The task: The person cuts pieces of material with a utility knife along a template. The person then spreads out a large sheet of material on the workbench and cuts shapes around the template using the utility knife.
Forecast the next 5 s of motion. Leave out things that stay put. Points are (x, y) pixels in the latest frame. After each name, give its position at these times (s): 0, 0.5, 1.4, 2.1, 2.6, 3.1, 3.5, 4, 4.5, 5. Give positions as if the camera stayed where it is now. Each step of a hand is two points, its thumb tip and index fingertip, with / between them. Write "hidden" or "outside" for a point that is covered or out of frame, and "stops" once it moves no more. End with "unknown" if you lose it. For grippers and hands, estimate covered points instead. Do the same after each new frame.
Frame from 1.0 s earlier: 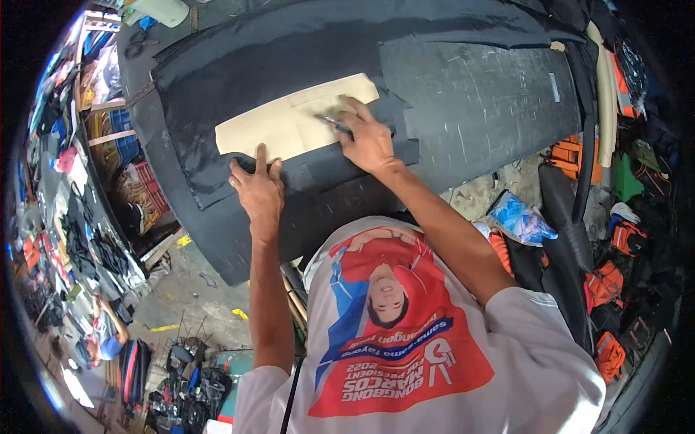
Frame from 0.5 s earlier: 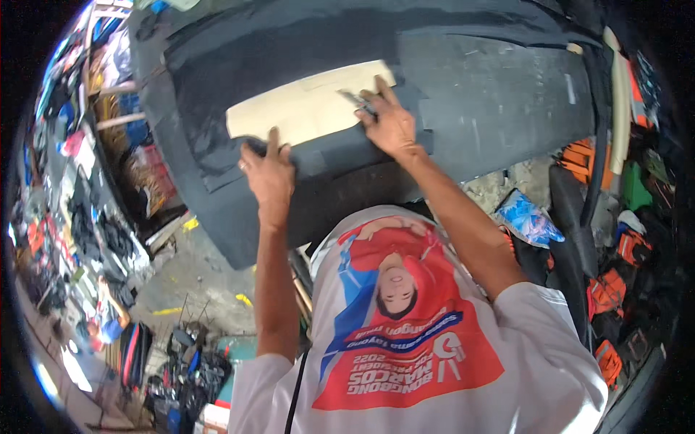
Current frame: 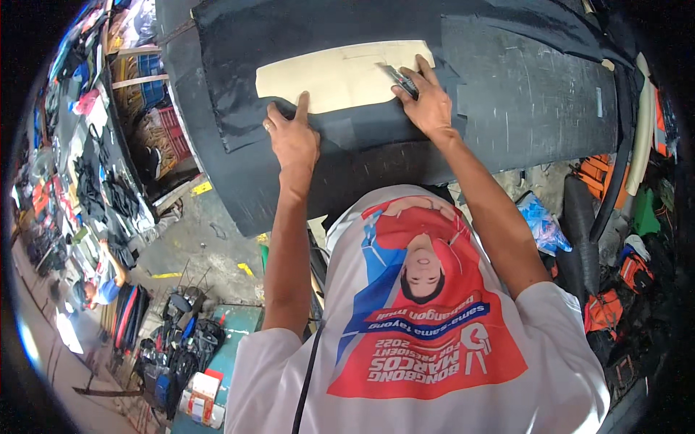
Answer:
utility knife: (400, 79) (399, 80) (404, 81) (402, 82) (396, 80) (414, 71) (416, 70) (418, 70) (416, 70) (408, 70)
left hand: (305, 124)/(307, 95) (304, 128)/(308, 98) (323, 86)/(305, 65) (326, 85)/(311, 64) (360, 96)/(356, 68) (358, 99)/(357, 71) (340, 99)/(333, 75) (330, 101)/(322, 78) (337, 104)/(326, 78) (348, 109)/(345, 72)
right hand: (397, 88)/(405, 71) (399, 90)/(406, 71) (399, 89)/(408, 71) (399, 91)/(408, 73) (394, 92)/(403, 69) (413, 79)/(425, 55) (412, 76)/(424, 54) (413, 75)/(426, 54) (415, 74)/(428, 50) (409, 82)/(418, 63)

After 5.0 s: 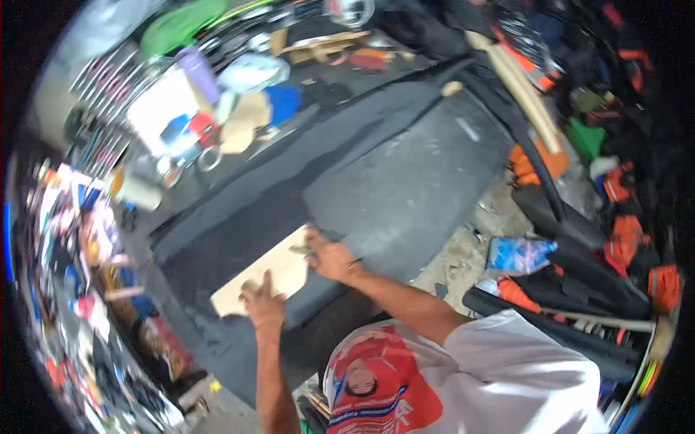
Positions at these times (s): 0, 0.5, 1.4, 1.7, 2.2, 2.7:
utility knife: (304, 251) (347, 228) (356, 223) stops
large black fabric sheet: (261, 204) (261, 204) (269, 227) (273, 235) (260, 231) (246, 238)
right hand: (310, 258)/(310, 238) (353, 222)/(352, 205) (348, 155)/(334, 149) (358, 181)/(346, 169) (348, 165)/(338, 152) (238, 196)/(233, 186)

